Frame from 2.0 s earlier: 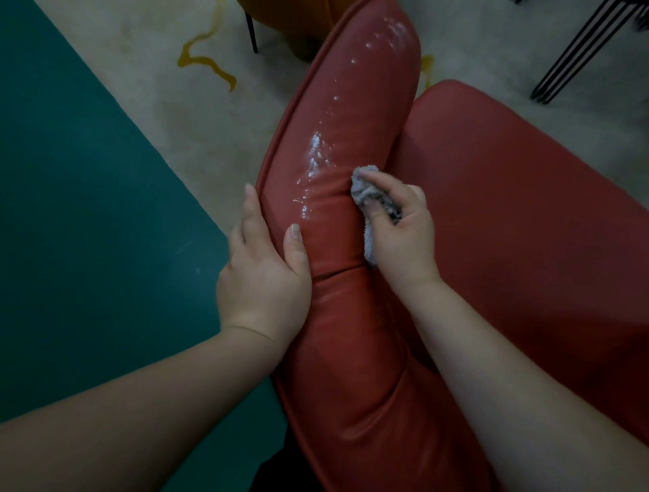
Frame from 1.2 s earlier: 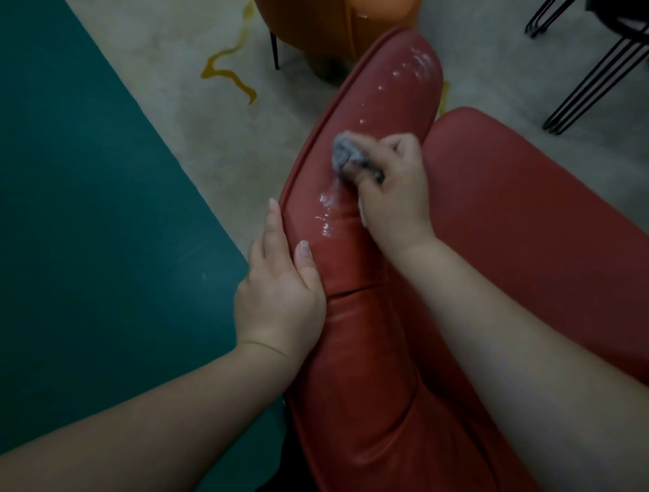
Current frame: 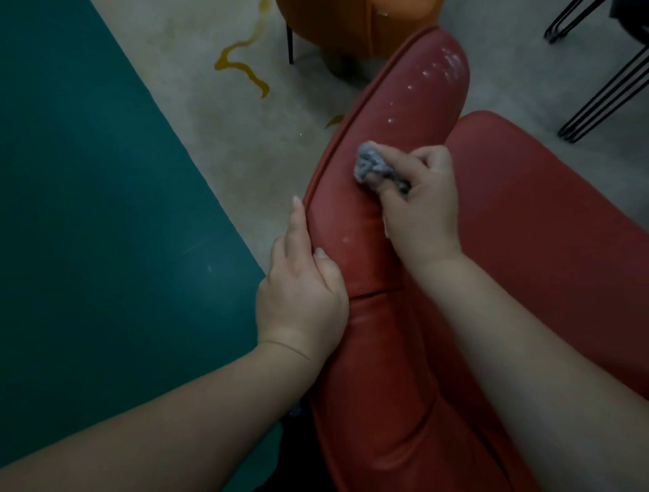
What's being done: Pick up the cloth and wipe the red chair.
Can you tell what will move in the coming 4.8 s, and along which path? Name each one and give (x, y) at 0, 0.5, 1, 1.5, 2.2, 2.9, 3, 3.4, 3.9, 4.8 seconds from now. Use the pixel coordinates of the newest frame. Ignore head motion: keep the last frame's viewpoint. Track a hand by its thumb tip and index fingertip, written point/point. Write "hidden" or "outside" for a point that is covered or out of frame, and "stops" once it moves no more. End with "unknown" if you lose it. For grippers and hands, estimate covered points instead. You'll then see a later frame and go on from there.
gray cloth: (376, 167) (376, 226) (348, 226) (366, 202) (475, 97) (425, 36) (393, 75) (392, 78) (392, 87) (452, 46)
left hand: (328, 252)/(300, 193) (325, 255)/(301, 194) (327, 255)/(303, 195) (331, 237)/(301, 184) (408, 139)/(369, 61) (398, 137)/(355, 72) (398, 138)/(356, 72) (403, 138)/(357, 69) (404, 143)/(356, 64) (407, 142)/(384, 66)
right hand: (367, 174)/(372, 140) (372, 234)/(373, 195) (344, 230)/(345, 197) (357, 207)/(360, 174) (479, 79)/(487, 64) (420, 33)/(423, 12) (392, 73)/(395, 44) (390, 78)/(389, 48) (392, 84)/(393, 57) (449, 42)/(458, 34)

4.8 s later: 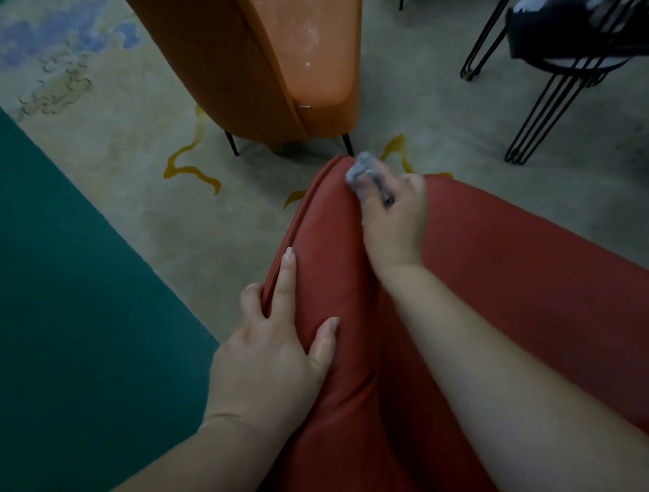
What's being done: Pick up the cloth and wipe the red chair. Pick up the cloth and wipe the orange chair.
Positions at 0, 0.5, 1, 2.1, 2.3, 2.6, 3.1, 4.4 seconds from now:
gray cloth: (365, 177) (391, 252) (371, 257) outside outside outside outside (88, 90)
left hand: (339, 323)/(290, 246) (338, 320)/(290, 257) (336, 319)/(288, 250) (295, 305)/(287, 254) (305, 314)/(288, 264) (248, 490)/(231, 388) outside outside
right hand: (360, 176)/(368, 162) (395, 230)/(393, 226) (366, 245)/(379, 219) outside/(353, 482) outside/(376, 487) outside/(435, 486) outside (64, 63)/(92, 53)

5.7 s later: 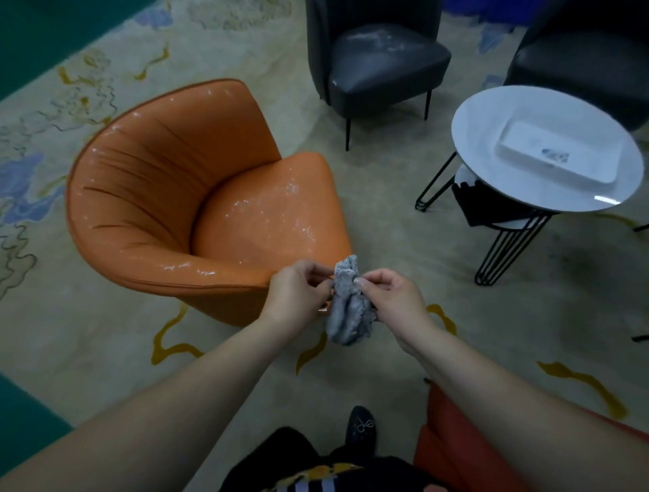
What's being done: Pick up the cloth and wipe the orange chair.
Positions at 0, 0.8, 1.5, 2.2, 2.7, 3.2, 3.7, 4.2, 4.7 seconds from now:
gray cloth: (348, 302) (335, 195) (337, 147) (299, 149) (254, 147) (254, 163) (263, 218) (266, 237) (260, 246)
left hand: (333, 282)/(332, 275) (309, 180)/(309, 181) (328, 145)/(319, 134) (298, 149)/(269, 141) (244, 144)/(246, 160) (250, 190)/(247, 191) (276, 251)/(267, 254) (265, 251)/(256, 257) (252, 254)/(257, 257)
right hand: (352, 283)/(357, 284) (356, 178)/(354, 178) (338, 134)/(330, 135) (300, 157)/(285, 147) (275, 157)/(243, 146) (253, 162)/(232, 162) (252, 217)/(242, 217) (261, 236)/(252, 239) (276, 248)/(250, 250)

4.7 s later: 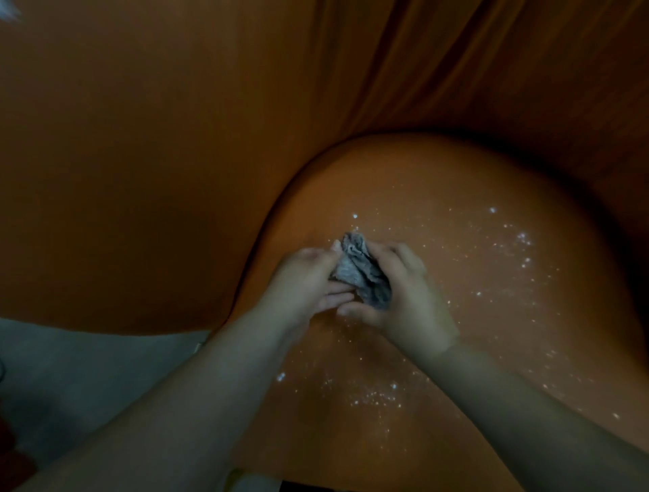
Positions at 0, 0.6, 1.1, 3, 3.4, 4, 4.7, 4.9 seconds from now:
gray cloth: (361, 269) (379, 202) (353, 206) hidden (303, 291) (269, 376) (346, 332) (349, 392)
left hand: (341, 244)/(343, 254) (303, 269)/(302, 241) (294, 279)/(284, 242) unknown
right hand: (338, 308)/(359, 241) (374, 202)/(388, 172) (337, 215)/(353, 199) unknown

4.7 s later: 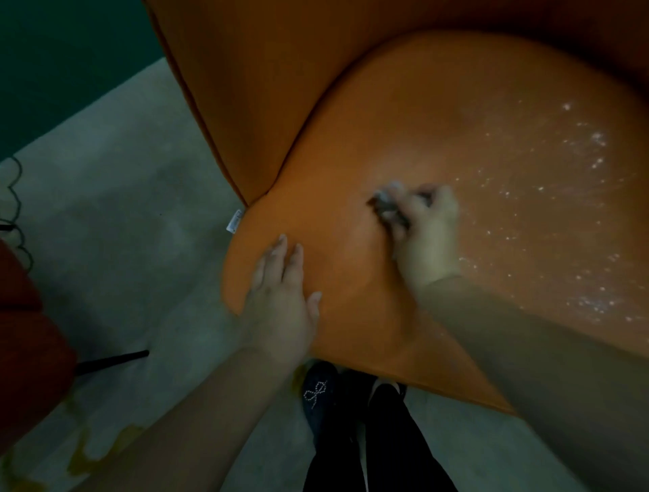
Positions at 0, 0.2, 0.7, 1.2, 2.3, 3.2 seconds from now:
gray cloth: (393, 207) (390, 267) (448, 255) (463, 260) (493, 295) (525, 230)
left hand: (320, 284)/(296, 235) (336, 280)/(317, 229) (358, 275)/(346, 225) (375, 283)/(353, 228) (424, 294)/(418, 239) (429, 253)/(423, 199)
right hand: (388, 209)/(397, 197) (377, 280)/(384, 269) (423, 270)/(439, 253) (465, 266)/(461, 239) (486, 306)/(491, 285) (511, 238)/(524, 208)

